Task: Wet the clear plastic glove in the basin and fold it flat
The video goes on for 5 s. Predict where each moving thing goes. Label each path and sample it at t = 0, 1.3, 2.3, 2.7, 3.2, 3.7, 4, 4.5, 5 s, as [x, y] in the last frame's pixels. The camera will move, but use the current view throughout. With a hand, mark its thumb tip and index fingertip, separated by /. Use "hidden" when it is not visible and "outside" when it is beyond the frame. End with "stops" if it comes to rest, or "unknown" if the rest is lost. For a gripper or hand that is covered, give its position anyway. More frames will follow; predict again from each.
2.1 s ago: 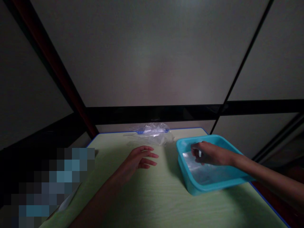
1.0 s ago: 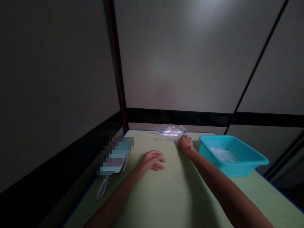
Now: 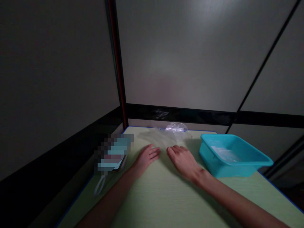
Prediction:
clear plastic glove: [161, 134] [165, 174] [169, 176] [172, 176] [171, 180] [169, 178] [171, 175] [169, 171] [163, 166]
left hand: [152, 147]/[154, 145] [152, 148]/[153, 143] [175, 182]/[179, 165] [173, 185]/[179, 168] [172, 190]/[180, 169] [170, 176]/[176, 164] [167, 174]/[169, 155] [170, 175]/[165, 155] [160, 170]/[161, 150]
right hand: [172, 155]/[169, 156] [177, 170]/[177, 153] [187, 204]/[189, 201] [186, 193]/[187, 192] [178, 169]/[172, 162] [177, 168]/[172, 159] [181, 164]/[177, 155] [183, 162]/[178, 154] [188, 156]/[183, 149]

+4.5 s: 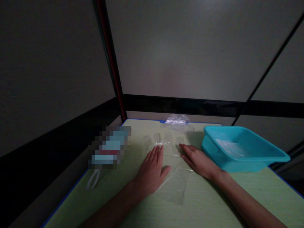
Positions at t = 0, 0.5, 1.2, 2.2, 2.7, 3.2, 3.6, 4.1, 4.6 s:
clear plastic glove: [168, 165] [162, 160] [158, 157] [158, 161] [164, 167] [170, 176] [170, 179] [172, 178] [171, 168]
left hand: [168, 168]/[164, 148] [158, 164]/[159, 143] [179, 159]/[177, 147] [173, 174]/[171, 157] [172, 197]/[178, 173] [175, 216]/[186, 187] [175, 217]/[186, 185] [174, 203]/[176, 166] [180, 164]/[174, 149]
right hand: [183, 156]/[178, 147] [188, 149]/[183, 142] [178, 151]/[176, 142] [179, 152]/[178, 142] [182, 151]/[180, 139] [179, 156]/[175, 145] [181, 155]/[179, 145] [180, 155]/[174, 144] [180, 152]/[179, 142]

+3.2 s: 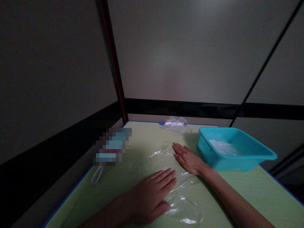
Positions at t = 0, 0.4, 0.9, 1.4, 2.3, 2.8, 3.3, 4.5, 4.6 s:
clear plastic glove: [166, 174] [167, 177] [169, 176] [168, 167] [166, 166] [167, 165] stops
left hand: [169, 209]/[180, 183] [169, 210]/[180, 181] [169, 197]/[172, 164] [177, 164]/[171, 149] [157, 163]/[156, 150] [157, 160]/[155, 146] [172, 159]/[171, 148] unknown
right hand: [176, 156]/[172, 146] [178, 155]/[177, 146] [176, 155]/[172, 145] [177, 152]/[177, 143] [177, 151]/[177, 142] [178, 149]/[178, 139] [173, 154]/[173, 144] unknown

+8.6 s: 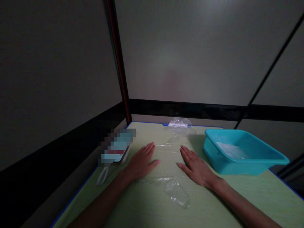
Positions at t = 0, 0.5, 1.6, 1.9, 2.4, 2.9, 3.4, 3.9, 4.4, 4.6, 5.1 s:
left hand: [158, 162]/[155, 147] [155, 163]/[150, 145] [173, 166]/[173, 152] [162, 166]/[163, 151] [160, 167]/[162, 151] [159, 168]/[159, 151] [155, 160]/[153, 144] [177, 181]/[178, 156] [163, 176]/[165, 154] [163, 176]/[166, 155] [162, 177]/[164, 152]

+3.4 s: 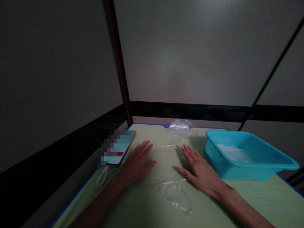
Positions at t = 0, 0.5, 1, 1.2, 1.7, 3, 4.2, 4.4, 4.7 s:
left hand: [154, 162]/[153, 146] [177, 184]/[179, 158] [163, 179]/[165, 156] [162, 179]/[165, 157] [161, 180]/[164, 154] [166, 185]/[173, 167] unknown

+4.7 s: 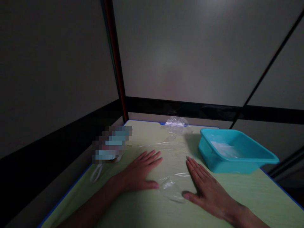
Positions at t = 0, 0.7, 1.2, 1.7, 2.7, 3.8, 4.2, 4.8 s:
right hand: [187, 196]/[187, 163] [175, 155]/[178, 143] [175, 154]/[177, 143] [176, 154]/[177, 144] [178, 152]/[181, 141] unknown

